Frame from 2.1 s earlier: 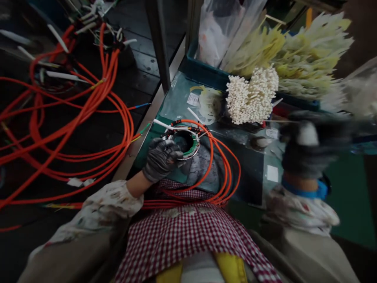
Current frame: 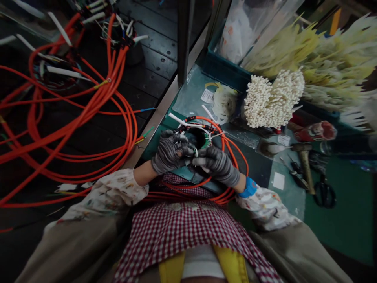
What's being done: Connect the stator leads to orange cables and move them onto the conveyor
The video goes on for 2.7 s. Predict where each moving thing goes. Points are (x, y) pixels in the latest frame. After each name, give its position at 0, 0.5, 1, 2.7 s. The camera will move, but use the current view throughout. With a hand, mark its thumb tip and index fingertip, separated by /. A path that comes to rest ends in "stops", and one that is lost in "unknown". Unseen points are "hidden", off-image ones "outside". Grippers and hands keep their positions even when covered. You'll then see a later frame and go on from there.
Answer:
ring stator with orange cables: (193, 141) (191, 138) (190, 138) (219, 147)
white cable tie: (196, 156) (194, 164) (191, 159) (214, 179)
left hand: (190, 156)/(188, 151) (188, 159)/(187, 154) (185, 135)/(187, 126) (227, 140)/(226, 135)
right hand: (194, 162)/(193, 160) (221, 132)/(215, 132) (271, 143)/(273, 149) (224, 165)/(224, 166)

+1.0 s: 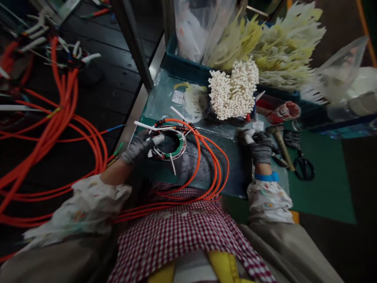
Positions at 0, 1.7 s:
ring stator with orange cables: (168, 142) (196, 146)
white cable tie: (173, 164) (196, 178)
left hand: (161, 141)/(164, 131) (201, 138)/(202, 133)
right hand: (247, 132)/(250, 137) (203, 163)/(205, 163)

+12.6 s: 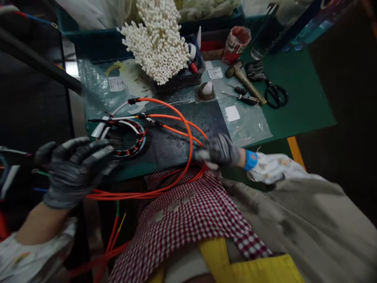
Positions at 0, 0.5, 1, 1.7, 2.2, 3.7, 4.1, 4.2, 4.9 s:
green circuit board with thin wires: hidden hidden (230, 161) (236, 156) (241, 126) hidden hidden (175, 94) (130, 140)
left hand: (112, 160)/(111, 149) (165, 162)/(176, 162) (225, 177)/(229, 161) (244, 165)/(230, 160) (219, 137)/(218, 135) (143, 104)/(141, 100) (121, 74)/(118, 75) (74, 78)/(80, 60) (137, 161)/(148, 151)

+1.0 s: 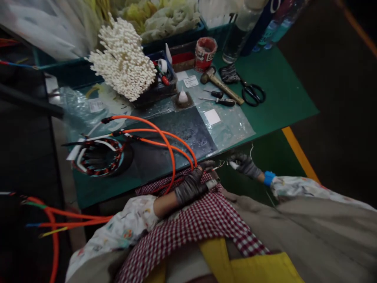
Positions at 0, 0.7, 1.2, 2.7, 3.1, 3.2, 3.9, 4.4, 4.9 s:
ring stator with orange cables: (101, 156) (101, 156) (101, 156) (101, 156) (101, 156) (101, 156) (100, 157) (106, 155) (113, 167)
green circuit board with thin wires: (218, 165) (214, 161) (211, 132) hidden hidden (148, 108) (111, 157) (113, 171) hidden
left hand: (213, 183)/(216, 166) (220, 170)/(212, 165) (191, 145)/(194, 142) (128, 119)/(125, 116) (99, 96)/(98, 96) (49, 106)/(56, 89) (122, 177)/(132, 166) (103, 159)/(110, 142) (111, 184)/(79, 161)
right hand: (228, 159)/(230, 162) (224, 158)/(220, 161) (211, 139)/(208, 132) unknown

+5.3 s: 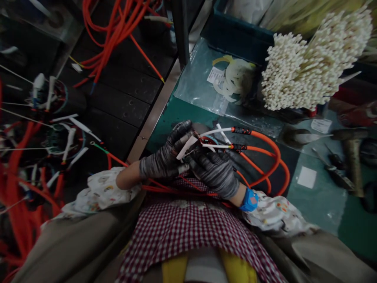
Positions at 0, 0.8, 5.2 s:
ring stator with orange cables: (196, 146) (206, 149) (203, 126)
left hand: (191, 164)/(195, 133) (198, 165)/(211, 141) unknown

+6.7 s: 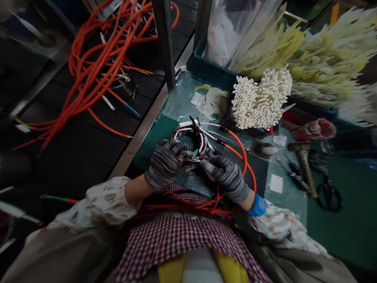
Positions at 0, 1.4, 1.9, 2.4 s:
white cable tie: hidden (215, 163) (192, 145) (192, 149)
right hand: (200, 160)/(206, 170) (240, 155)/(235, 155) (200, 172)/(199, 169) (196, 140)/(192, 145)

